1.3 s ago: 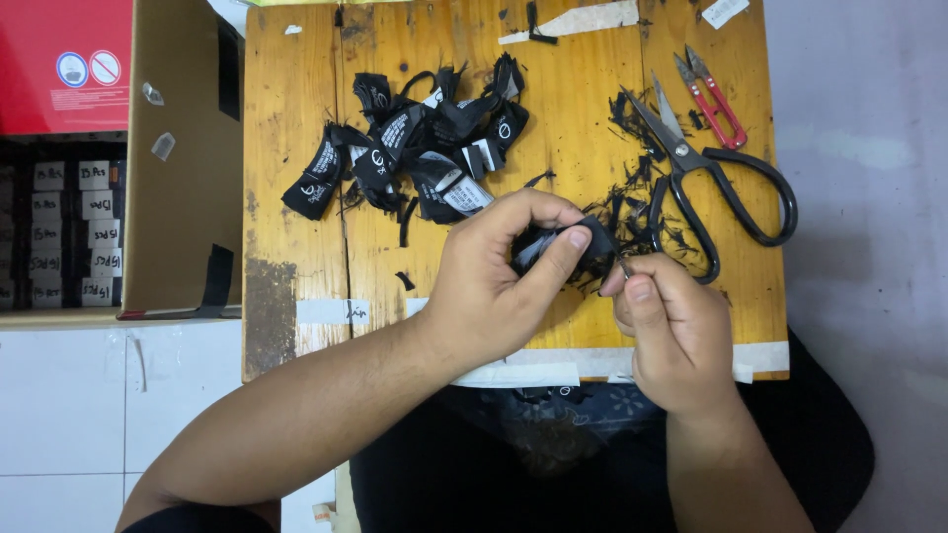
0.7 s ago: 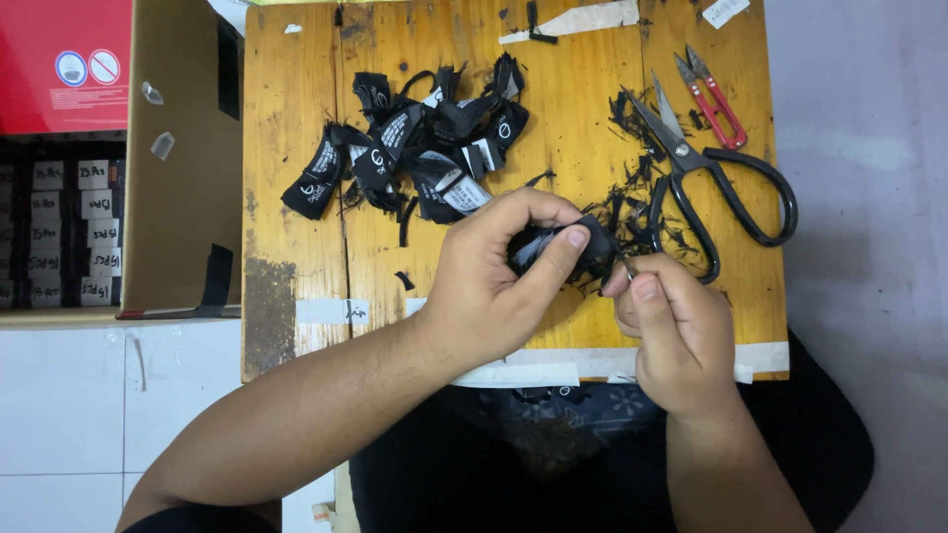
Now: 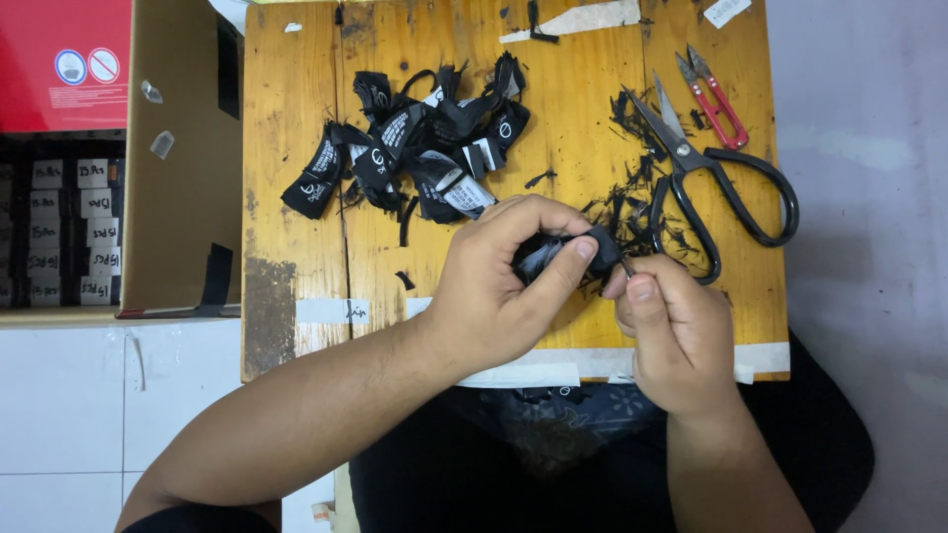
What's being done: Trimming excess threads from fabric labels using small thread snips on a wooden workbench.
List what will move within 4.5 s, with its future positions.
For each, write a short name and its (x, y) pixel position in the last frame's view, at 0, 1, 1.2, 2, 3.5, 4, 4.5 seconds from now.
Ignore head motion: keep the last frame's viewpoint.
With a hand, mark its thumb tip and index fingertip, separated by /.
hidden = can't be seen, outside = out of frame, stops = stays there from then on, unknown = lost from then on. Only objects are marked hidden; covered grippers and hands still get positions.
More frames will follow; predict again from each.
left hand: (586, 242)/(585, 237) (596, 252)/(594, 249) (590, 244)/(590, 243) (590, 243)/(590, 243) (594, 255)/(592, 254) stops

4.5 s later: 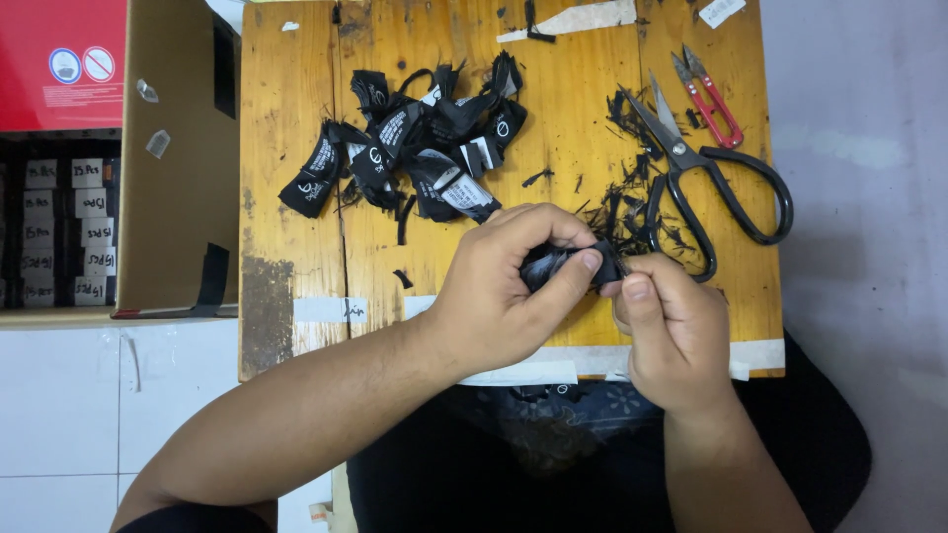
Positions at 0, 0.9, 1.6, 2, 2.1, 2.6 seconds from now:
left hand: (594, 254)/(592, 252) (583, 237)/(580, 238) stops

